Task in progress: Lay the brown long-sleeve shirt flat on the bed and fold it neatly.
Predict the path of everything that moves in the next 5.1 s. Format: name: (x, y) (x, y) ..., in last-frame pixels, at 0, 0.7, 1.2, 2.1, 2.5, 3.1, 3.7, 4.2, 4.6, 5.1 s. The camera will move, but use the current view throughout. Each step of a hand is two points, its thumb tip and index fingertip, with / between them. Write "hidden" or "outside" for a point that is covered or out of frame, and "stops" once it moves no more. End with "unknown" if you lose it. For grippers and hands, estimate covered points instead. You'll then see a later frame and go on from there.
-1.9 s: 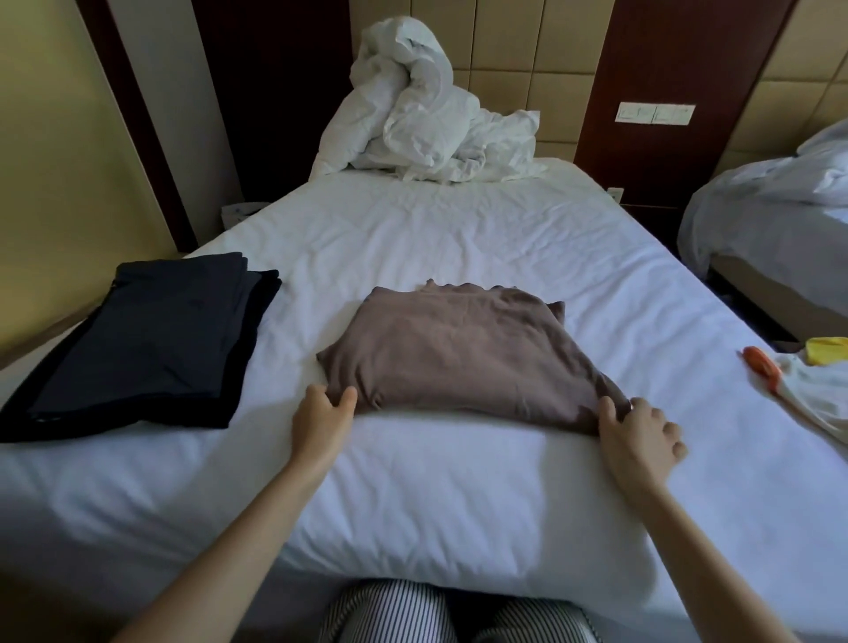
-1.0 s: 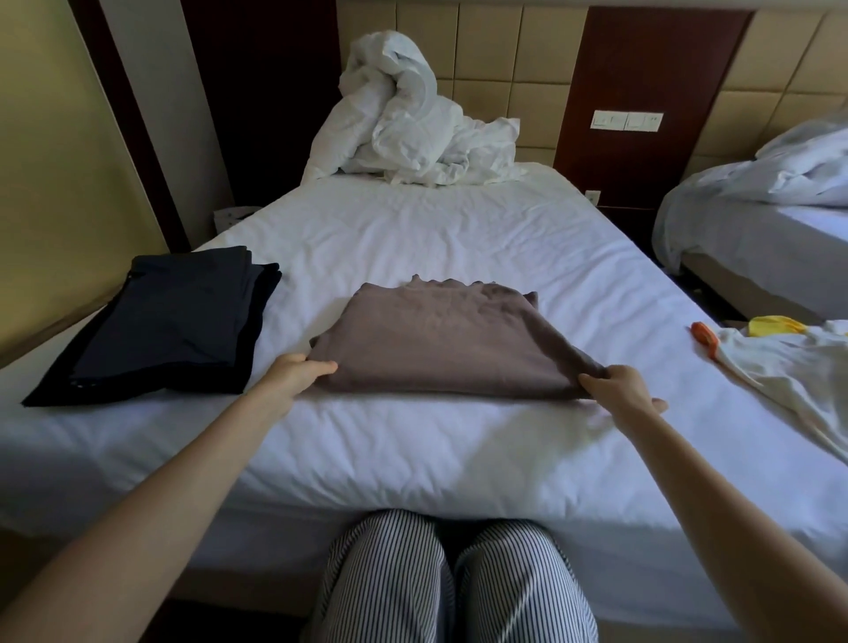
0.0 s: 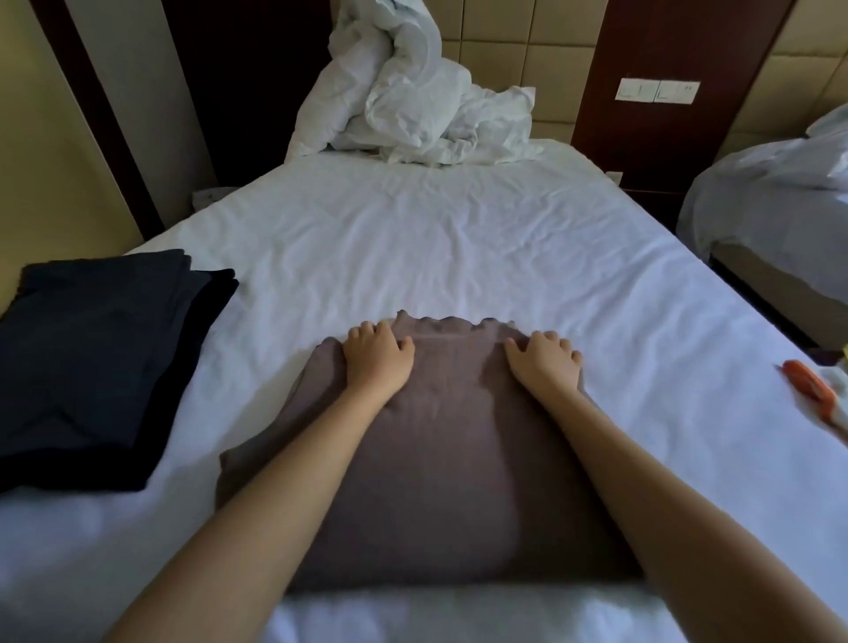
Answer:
brown long-sleeve shirt: (444, 457) (450, 457) (447, 462) (449, 469) (457, 465) (451, 451) (420, 466) (350, 467) (397, 463) (454, 469)
left hand: (401, 334)/(385, 330) (406, 315)/(415, 299) (415, 327)/(405, 328) (453, 355)/(453, 335) (404, 354)/(402, 332) (353, 440)/(318, 423) (306, 449)/(302, 417) (246, 444)/(206, 430) (297, 421)/(277, 395) (561, 573)/(530, 496)
right hand: (513, 336)/(528, 345) (529, 323)/(499, 298) (522, 318)/(489, 312) (466, 337)/(468, 317) (495, 381)/(496, 370) (550, 425)/(573, 411) (535, 462)/(544, 401) (396, 552)/(394, 442) (367, 564)/(354, 500) (562, 490)/(560, 439)

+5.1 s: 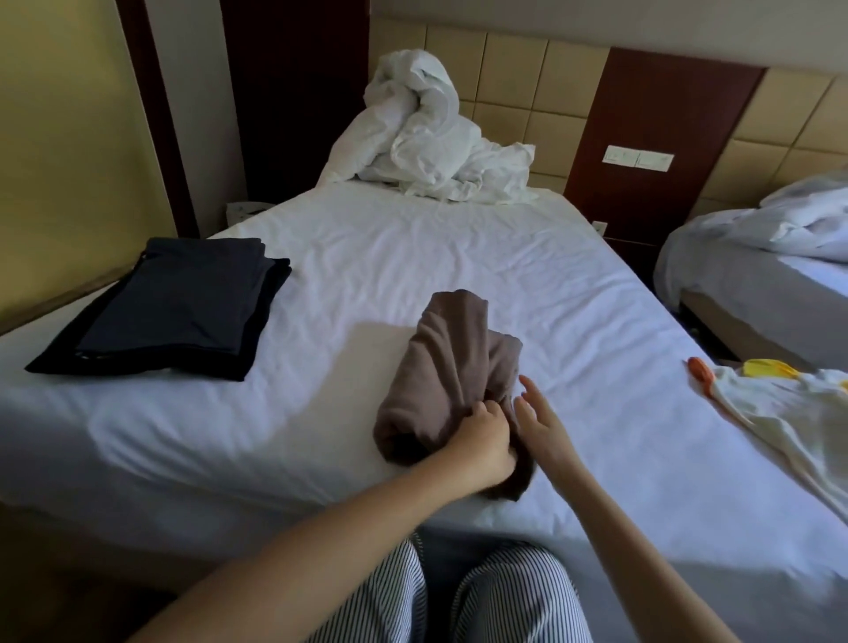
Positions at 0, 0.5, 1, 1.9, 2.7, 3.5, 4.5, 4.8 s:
brown long-sleeve shirt: (448, 384) (446, 378) (463, 384) (471, 396) (441, 402) (191, 253) (194, 290) (180, 280)
left hand: (509, 439)/(495, 400) (410, 422)/(387, 356) (370, 433)/(425, 394) (486, 341)/(492, 332) (425, 368)/(422, 365) (165, 237)/(150, 212) (188, 259)/(195, 256) (194, 299)/(189, 281)
right hand: (514, 395)/(517, 371) (404, 471)/(412, 379) (510, 542)/(468, 442) (402, 435)/(399, 401) (448, 390)/(484, 370) (207, 236)/(228, 216) (168, 316)/(207, 278) (231, 319)/(238, 301)

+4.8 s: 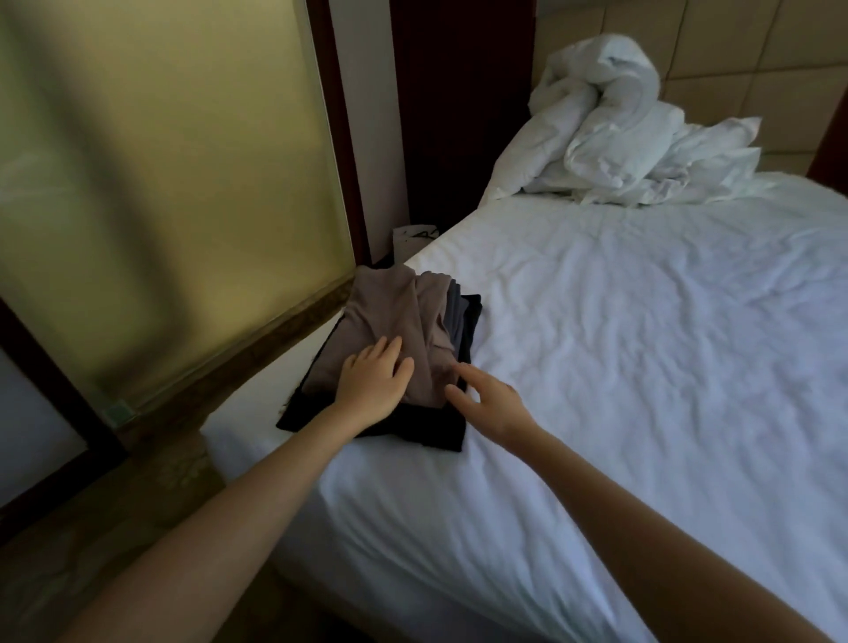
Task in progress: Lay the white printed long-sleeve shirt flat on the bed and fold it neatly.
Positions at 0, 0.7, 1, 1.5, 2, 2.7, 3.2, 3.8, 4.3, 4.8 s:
brown long-sleeve shirt: (391, 331) (415, 332) stops
white printed shirt with orange trim: outside outside outside outside outside outside (830, 524) (808, 523) (748, 509) (793, 507)
left hand: (407, 355)/(398, 332) outside outside outside outside outside (634, 402)/(592, 396) (782, 384)/(762, 383) (589, 354)/(560, 320) (736, 394)/(731, 412)
right hand: (446, 381)/(447, 356) outside outside outside outside outside outside outside outside outside

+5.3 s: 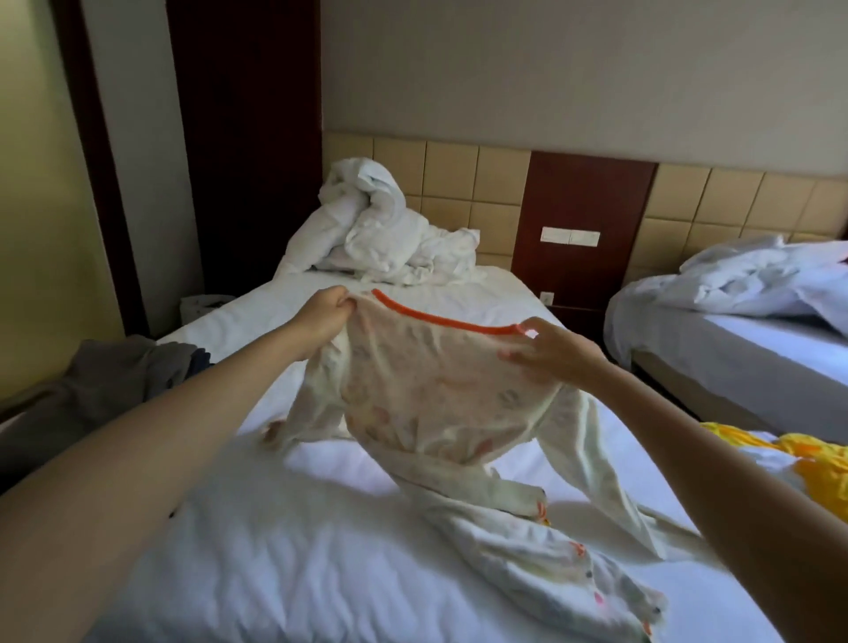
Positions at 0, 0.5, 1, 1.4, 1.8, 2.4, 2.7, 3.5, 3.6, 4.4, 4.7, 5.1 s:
white printed shirt with orange trim: (450, 418) (449, 391) (416, 344) (432, 430) (428, 368) (424, 399) (428, 425) (420, 451) (415, 449) (406, 450) (438, 442) (438, 445)
left hand: (355, 296)/(353, 312) (355, 320)/(345, 325) (340, 227)/(319, 219) (300, 369)/(304, 353) (338, 264)/(330, 255) (328, 441)/(350, 421) (324, 515)/(353, 488) (320, 508)/(326, 500) (304, 480)/(305, 469) (258, 428)/(281, 421) (385, 468)/(383, 445) (375, 483)/(371, 476)
right hand: (498, 347)/(515, 341) (533, 308)/(529, 317) (561, 240)/(559, 232) (546, 379)/(546, 369) (521, 274)/(527, 267) (507, 444)/(501, 422) (508, 492)/(503, 495) (454, 532)/(452, 523) (401, 532)/(403, 511) (304, 564)/(279, 547) (402, 470)/(392, 484) (352, 395)/(359, 379)

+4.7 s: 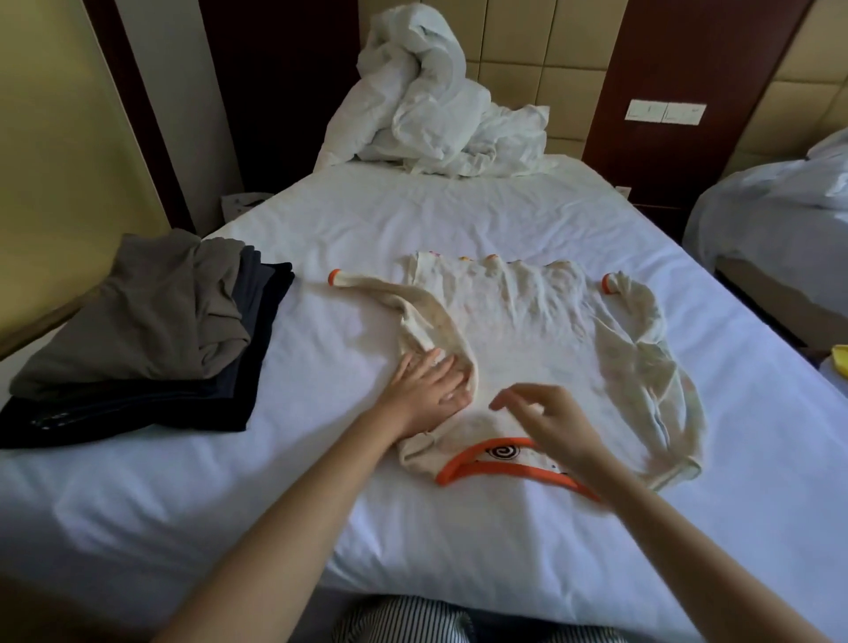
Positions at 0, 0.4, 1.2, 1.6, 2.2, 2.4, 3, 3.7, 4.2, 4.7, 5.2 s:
white printed shirt with orange trim: (530, 361) (529, 364) (524, 380) (525, 380) (538, 376) (534, 364) (531, 367) (526, 361) (567, 381) (530, 374) (515, 372)
left hand: (468, 387)/(462, 360) (456, 402)/(448, 393) (430, 301)/(425, 291) (460, 235)/(457, 236) (435, 339)/(407, 349) (399, 342)/(373, 345) (453, 386)/(452, 367) (681, 327)/(648, 317) (658, 235)/(692, 244) (435, 288)/(440, 293) (391, 299)/(383, 316)
right hand: (498, 394)/(488, 410) (425, 303)/(430, 285) (483, 305)/(492, 292) (502, 291)/(502, 295) (471, 327)/(468, 310) (440, 387)/(423, 360) (527, 397)/(513, 389) (650, 404)/(696, 378) (652, 404)/(700, 367) (640, 439)/(613, 408) (606, 370)/(594, 349)

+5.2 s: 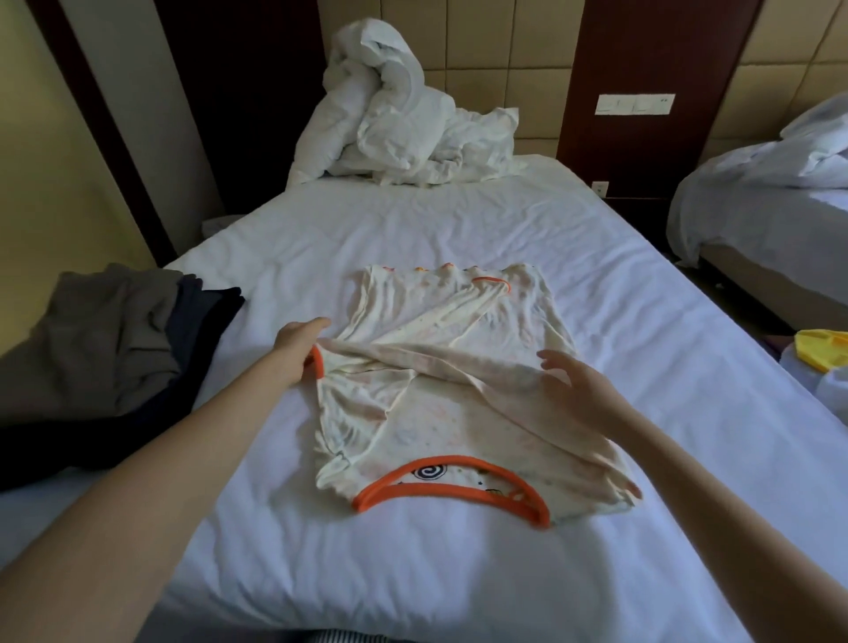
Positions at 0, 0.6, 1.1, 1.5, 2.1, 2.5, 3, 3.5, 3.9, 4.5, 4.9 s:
white printed shirt with orange trim: (457, 384) (458, 383) (458, 392) (457, 399) (463, 399) (460, 397) (453, 382) (446, 396) (450, 380) (442, 473) (454, 425)
left hand: (330, 319)/(325, 336) (332, 268)/(333, 274) (376, 260)/(377, 248) (382, 306)/(385, 307) (444, 283)/(445, 279) (403, 302)/(395, 286) (349, 417)/(366, 402) (362, 519)/(370, 439) (340, 460)/(353, 436) (307, 508)/(314, 523) (326, 369)/(330, 392)
right hand: (545, 377)/(535, 356) (570, 349)/(562, 372) (589, 362)/(579, 372) (585, 364)/(579, 366) (582, 368)/(573, 368) (575, 371)/(569, 359) (574, 416)/(552, 412) (561, 527)/(544, 455) (578, 479)/(560, 473) (629, 533)/(636, 568) (602, 376)/(602, 400)

